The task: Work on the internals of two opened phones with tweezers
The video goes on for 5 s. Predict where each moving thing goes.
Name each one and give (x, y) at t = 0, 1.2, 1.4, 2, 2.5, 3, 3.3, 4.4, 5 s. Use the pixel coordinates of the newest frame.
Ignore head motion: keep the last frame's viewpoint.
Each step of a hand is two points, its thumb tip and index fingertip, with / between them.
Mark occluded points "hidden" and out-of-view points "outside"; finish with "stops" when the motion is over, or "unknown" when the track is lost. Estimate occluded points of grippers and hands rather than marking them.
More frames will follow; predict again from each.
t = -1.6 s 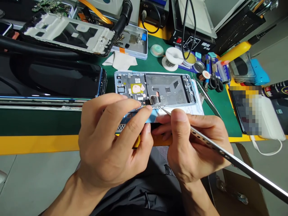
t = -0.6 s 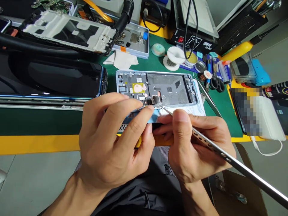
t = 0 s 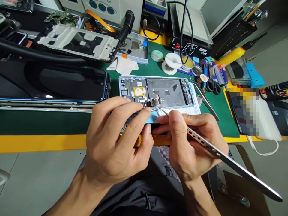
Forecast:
perforated steel tweezers: (216, 152) (210, 153) (208, 151) (207, 152) (206, 153) (206, 152) (204, 152) (203, 152) (202, 148)
left hand: (143, 125)/(151, 111) (141, 125)/(150, 110) (140, 126)/(147, 109) (140, 128)/(147, 110) (138, 128)/(151, 111) (135, 128)/(149, 111) (135, 128)/(146, 111) (133, 129)/(146, 111) (131, 129)/(145, 112)
right hand: (170, 116)/(176, 122) (168, 120)/(171, 120) (167, 119)/(169, 118) unknown

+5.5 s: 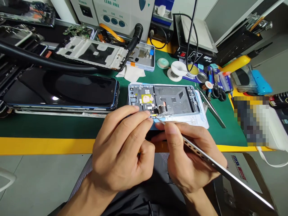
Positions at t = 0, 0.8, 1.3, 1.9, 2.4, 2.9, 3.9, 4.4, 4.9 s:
opened light-blue phone frame: (163, 100) (163, 100) (163, 100) (163, 100) (173, 102) (171, 101) (225, 73) (270, 43) hidden
perforated steel tweezers: (211, 161) (220, 158) (217, 161) (245, 162) (252, 164) (249, 165) outside outside hidden
left hand: (138, 135)/(152, 120) (138, 136)/(155, 120) (138, 137)/(153, 121) (146, 137)/(156, 124) (168, 116)/(175, 81) (169, 117)/(174, 83) unknown
right hand: (166, 127)/(168, 125) (180, 126)/(182, 127) (180, 128)/(181, 126) (211, 123)/(204, 132) (228, 131)/(216, 136) (228, 133)/(214, 137) (260, 67)/(244, 67) outside/(285, 45) unknown

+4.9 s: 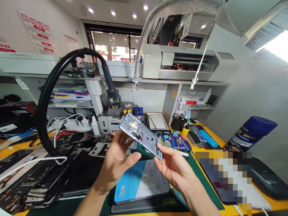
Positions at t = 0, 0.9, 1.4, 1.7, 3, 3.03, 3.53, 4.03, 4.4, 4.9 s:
opened light-blue phone frame: (141, 136) (148, 148) (147, 150) (146, 151) (145, 152) (145, 152) (146, 151) (144, 148) (145, 147) (141, 145)
perforated steel tweezers: (179, 152) (173, 141) (172, 141) (172, 142) (169, 142) (169, 142) (170, 141) (166, 147) (167, 139) (167, 145)
left hand: (135, 148)/(129, 126) (143, 138)/(158, 142) (141, 137)/(159, 145) (141, 137)/(157, 144) (140, 136)/(156, 146) (140, 136)/(156, 146) (140, 138)/(156, 143) (137, 135)/(153, 137) (142, 144)/(141, 131) (143, 149)/(140, 129)
right hand: (155, 146)/(155, 143) (158, 129)/(156, 134) (157, 130)/(155, 136) (156, 130)/(154, 135) (154, 133)/(153, 138) (154, 133)/(153, 138) (154, 132)/(154, 137) (160, 139)/(157, 134) (156, 139)/(156, 136) (153, 147)/(154, 146)

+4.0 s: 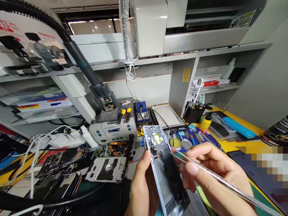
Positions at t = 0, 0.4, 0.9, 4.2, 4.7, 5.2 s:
perforated steel tweezers: (216, 177) (218, 165) (227, 184) (217, 190) (219, 191) (214, 142)
left hand: (150, 151)/(176, 150) (165, 177)/(154, 142) (171, 192)/(153, 142) unknown
right hand: (199, 163)/(183, 145) (193, 165)/(188, 156) (193, 187)/(196, 186) (192, 194)/(193, 196) (194, 200)/(198, 201) (199, 144)/(202, 151)

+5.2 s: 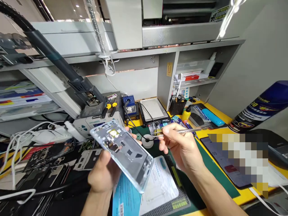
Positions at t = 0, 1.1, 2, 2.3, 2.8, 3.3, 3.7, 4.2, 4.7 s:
opened light-blue phone frame: hidden (135, 160) (131, 173) (129, 173) (132, 177) (133, 177) (132, 177) (133, 179) (132, 181)
perforated steel tweezers: (176, 133) (168, 153) (164, 139) (160, 143) (161, 147) (161, 145) (161, 146) (159, 148) (161, 154)
right hand: (163, 135)/(166, 141) (146, 151)/(149, 149) (148, 142)/(151, 142) (147, 144)/(150, 144) (148, 148)/(150, 147) (152, 145)/(151, 146) (152, 146)/(152, 148) (148, 152)/(148, 152) (148, 157)/(146, 156)

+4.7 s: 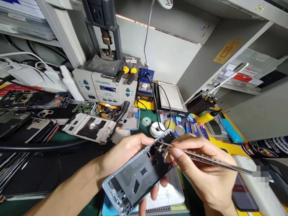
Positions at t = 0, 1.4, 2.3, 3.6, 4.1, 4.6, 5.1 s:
perforated steel tweezers: (203, 158) (219, 168) (216, 173) (215, 175) (215, 176) (217, 180) (219, 181)
left hand: (150, 139)/(171, 164) (151, 141)/(165, 183) (149, 137)/(160, 183) (151, 138)/(160, 180) (154, 140)/(158, 179) (152, 139)/(160, 180) (152, 140)/(161, 178)

